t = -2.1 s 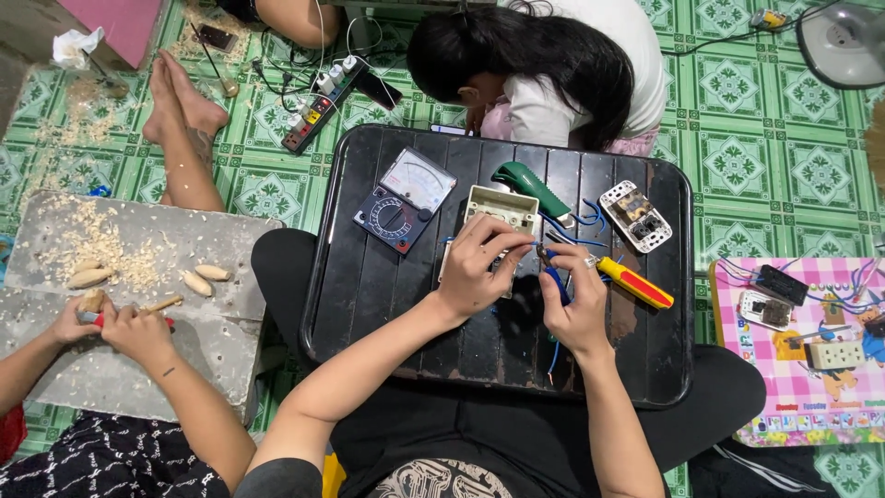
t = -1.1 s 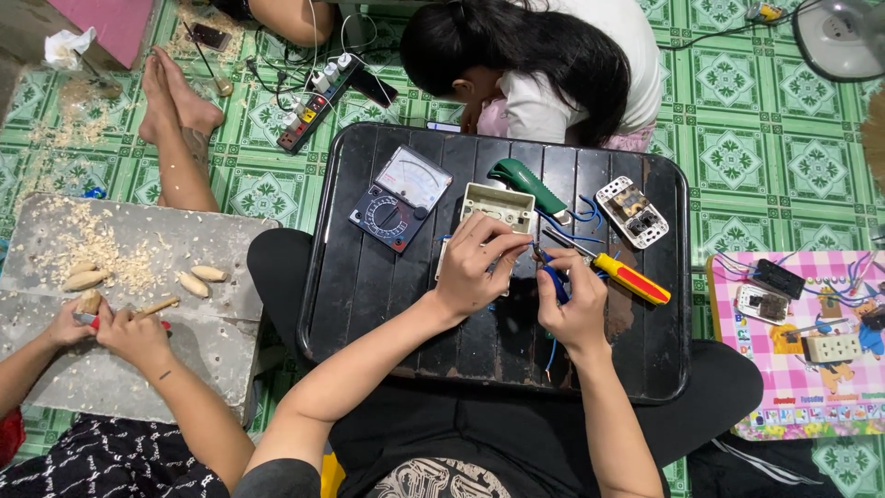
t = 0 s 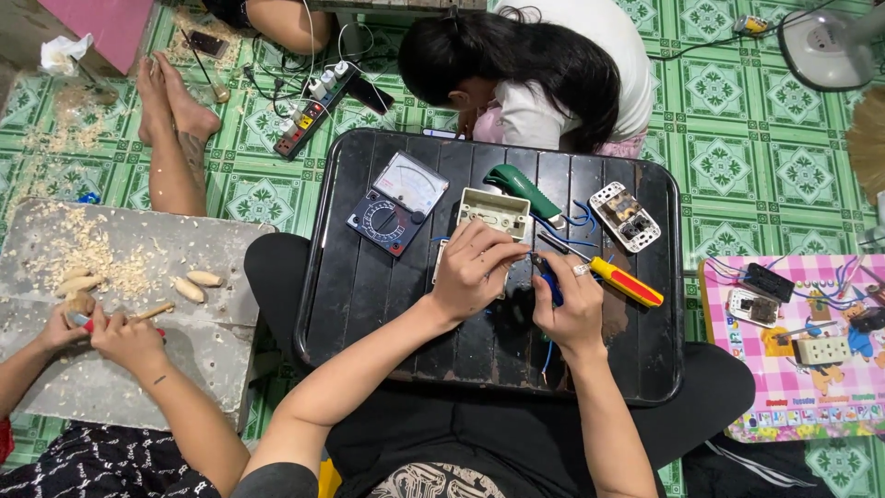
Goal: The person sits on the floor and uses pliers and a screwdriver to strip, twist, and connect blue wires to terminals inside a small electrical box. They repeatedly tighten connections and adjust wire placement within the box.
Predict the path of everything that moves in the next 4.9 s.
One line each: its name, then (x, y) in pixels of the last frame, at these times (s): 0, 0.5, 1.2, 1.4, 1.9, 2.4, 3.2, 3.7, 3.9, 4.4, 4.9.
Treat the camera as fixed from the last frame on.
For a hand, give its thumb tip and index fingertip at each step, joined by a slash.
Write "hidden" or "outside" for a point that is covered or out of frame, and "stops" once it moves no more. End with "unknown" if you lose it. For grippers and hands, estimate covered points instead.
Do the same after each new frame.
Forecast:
short blue wire: (531, 253) (530, 253) (530, 259) (530, 260) (527, 261) (527, 265) (525, 269) (525, 273) stops
left hand: (525, 244)/(527, 248) (522, 243)/(526, 247) (524, 245)/(526, 255) (524, 246)/(527, 255) (523, 248)/(528, 256) (525, 253)/(529, 260) (526, 256)/(522, 264) (522, 261)/(519, 268) (525, 264)/(516, 270) (529, 267)/(531, 266) (523, 265)/(530, 269)
right hand: (535, 273)/(538, 250) (534, 272)/(538, 249) (534, 279)/(538, 249) (531, 278)/(540, 245) (530, 280)/(538, 249) (527, 285)/(537, 252) (532, 291)/(541, 259) stops

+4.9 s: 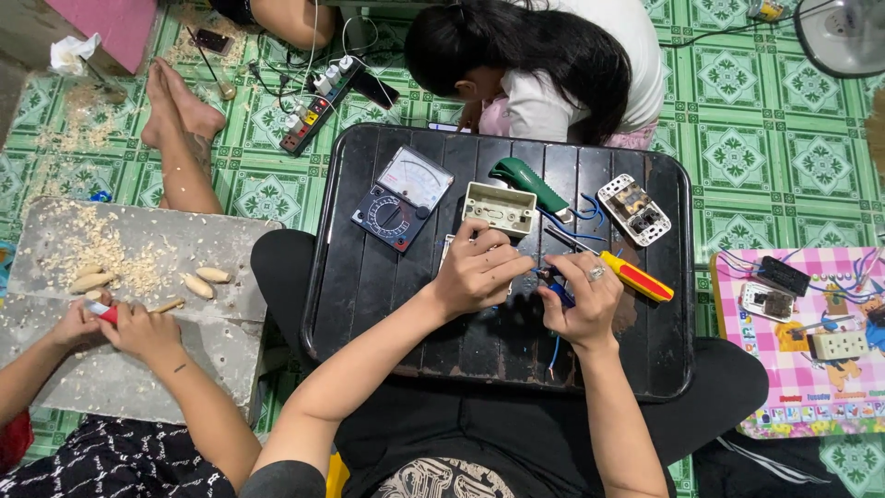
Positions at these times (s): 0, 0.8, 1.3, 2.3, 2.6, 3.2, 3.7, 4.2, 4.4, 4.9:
blue-handled cutting pliers: (557, 288) (556, 289) (554, 287) (553, 280) (555, 283) (554, 285) (553, 284) (559, 267) (549, 268) (546, 271)
short blue wire: (534, 270) (531, 273) (532, 272) (531, 264) (534, 265) (526, 268) (522, 269) (506, 242) (517, 244) (540, 259)
left hand: (525, 260)/(532, 264) (525, 257)/(527, 265) (527, 257)/(527, 267) (521, 253)/(530, 259) (524, 256)/(532, 259) (538, 271)/(537, 259) (535, 266)/(495, 277) (540, 259)/(503, 243) (533, 248)/(524, 236) (545, 257)/(533, 260)
right hand: (538, 288)/(542, 252) (535, 293)/(543, 253) (536, 289)/(540, 250) (534, 279)/(542, 248) (534, 282)/(541, 249) (536, 284)/(541, 249) (535, 282)/(526, 248) (538, 258)/(550, 231) (532, 270)/(538, 245) (541, 255)/(543, 257)

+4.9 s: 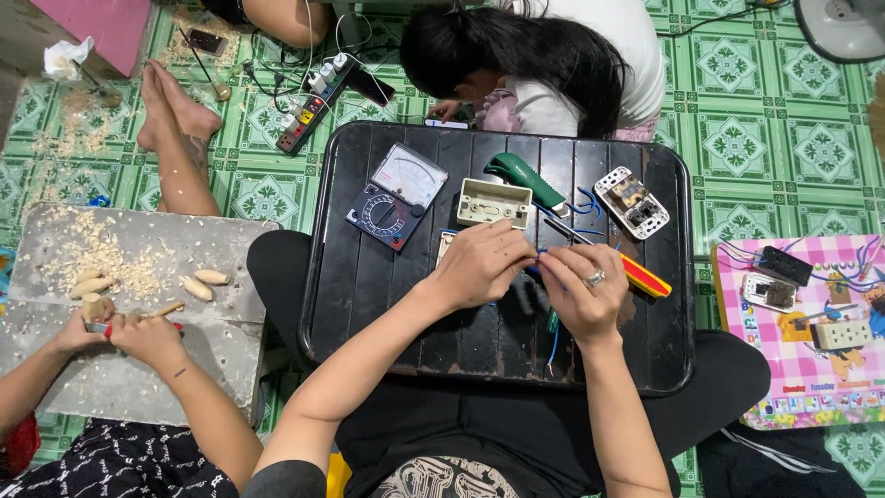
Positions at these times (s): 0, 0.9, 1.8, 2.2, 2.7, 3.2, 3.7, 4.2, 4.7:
short blue wire: (536, 256) (535, 253) (532, 253) (500, 238) (592, 261) (600, 266) (541, 242) (519, 235) (515, 239)
white socket plate with blue leads: (448, 249) (448, 249) (448, 249) (448, 249) (448, 249) (483, 267) stops
left hand: (540, 254)/(529, 257) (527, 254)/(530, 255) (531, 252)/(523, 260) (519, 274)/(529, 258) (511, 245)/(504, 241) (480, 305)/(498, 245) (474, 289)/(487, 246) (476, 291)/(484, 250) (474, 290)/(483, 251)
right hand: (538, 252)/(540, 254) (540, 261)/(539, 260) (538, 261)/(539, 261) (525, 270)/(531, 253) (627, 231)/(640, 209) (554, 241)/(564, 209) (505, 247)/(510, 228) (500, 251)/(507, 230) (500, 254)/(499, 234)

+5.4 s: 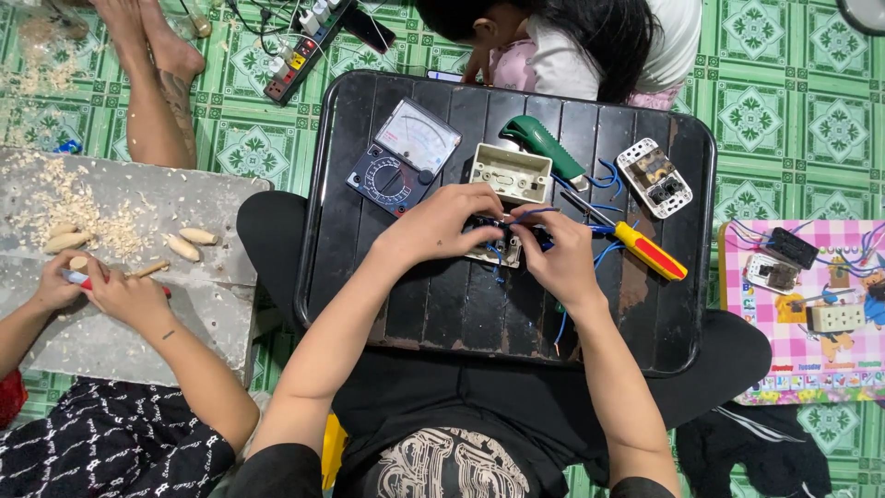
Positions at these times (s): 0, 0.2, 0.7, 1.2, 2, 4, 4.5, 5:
short blue wire: (534, 212) (538, 208) (536, 212) (535, 212) (540, 227) (578, 198) (655, 170) (593, 204)
white socket plate with blue leads: (495, 245) (496, 243) (498, 244) (498, 245) (495, 245) (386, 310) (491, 233) (533, 220)
left hand: (497, 237)/(494, 224) (497, 227)/(497, 222) (496, 223)/(497, 220) (494, 223)/(495, 222) (494, 223)/(493, 222) (435, 266)/(430, 260) (497, 217)/(487, 201) (534, 205)/(532, 204)
right hand: (517, 222)/(513, 210) (522, 220)/(518, 206) (519, 219)/(514, 208) (517, 219)/(514, 210) (512, 225)/(512, 221) (562, 200)/(567, 183) (592, 191)/(615, 149) (561, 210)/(564, 192)

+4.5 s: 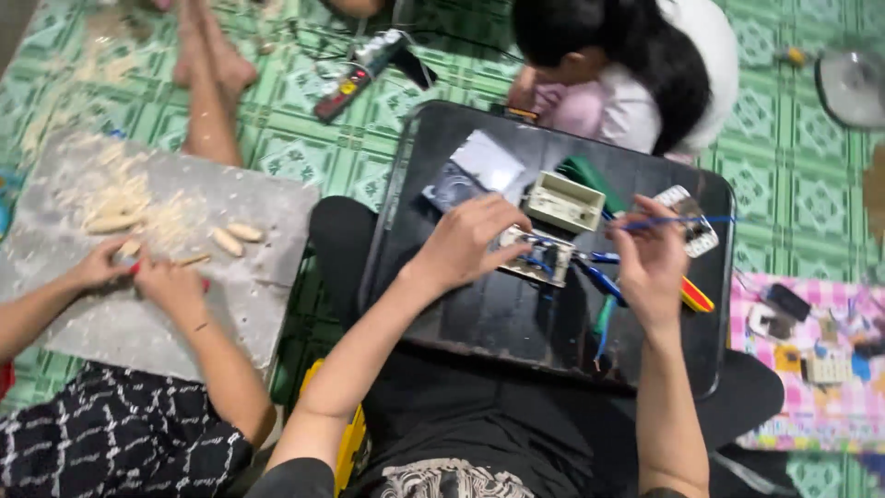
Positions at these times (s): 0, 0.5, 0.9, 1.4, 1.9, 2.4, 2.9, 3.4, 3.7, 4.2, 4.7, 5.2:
short blue wire: (673, 220) (614, 244) (607, 244) (602, 245) (597, 246) (595, 243) (588, 243) (580, 261) (579, 263) (588, 253) (584, 268) (573, 266)
left hand: (532, 245)/(524, 229) (561, 238)/(559, 237) (559, 236)/(561, 235) (552, 240)/(555, 238) (550, 241)/(553, 237) (540, 246)/(547, 245) (542, 247)/(545, 247) (541, 244)/(544, 243) (543, 246)/(549, 242) (543, 244)/(546, 241) stops
right hand: (614, 232)/(639, 197) (583, 246)/(589, 230) (582, 242)/(584, 228) (576, 242)/(582, 234) (569, 241)/(577, 236) (564, 247)/(575, 237) (563, 245)/(562, 241) stops

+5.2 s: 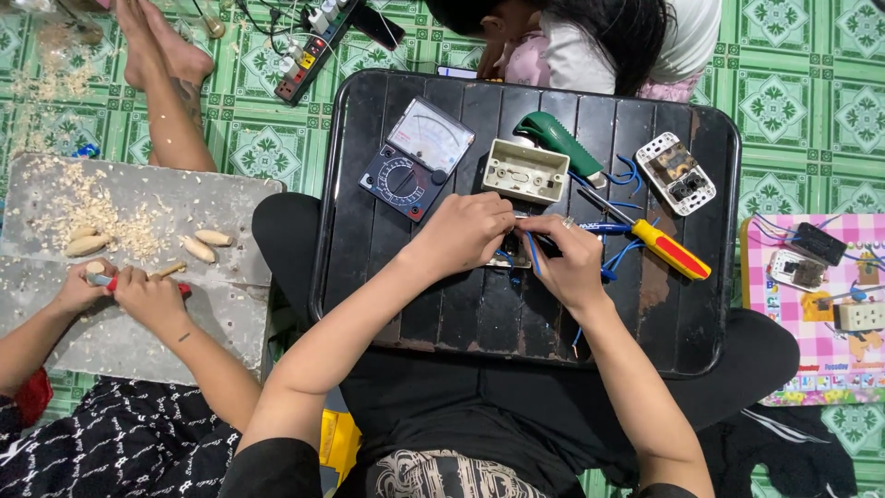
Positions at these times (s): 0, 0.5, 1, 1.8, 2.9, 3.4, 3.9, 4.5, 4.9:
yellow and red screwdriver: (660, 243) (660, 243) (660, 243) (660, 243) (660, 243) (656, 243) (673, 240) (659, 225) (666, 221)
left hand: (503, 224)/(502, 227) (504, 232)/(501, 230) (512, 275)/(511, 218) (478, 271)/(502, 227) (475, 274)/(504, 224) (476, 271)/(504, 222) (475, 281)/(511, 213) (474, 276)/(504, 221) (505, 278)/(524, 234)
right hand: (525, 225)/(519, 227) (549, 222)/(544, 213) (570, 277)/(580, 261) (589, 254)/(592, 246) (647, 221)/(647, 219) (638, 254)/(642, 222) (661, 254)/(660, 215) (648, 231)/(655, 210) (657, 230)/(669, 212)

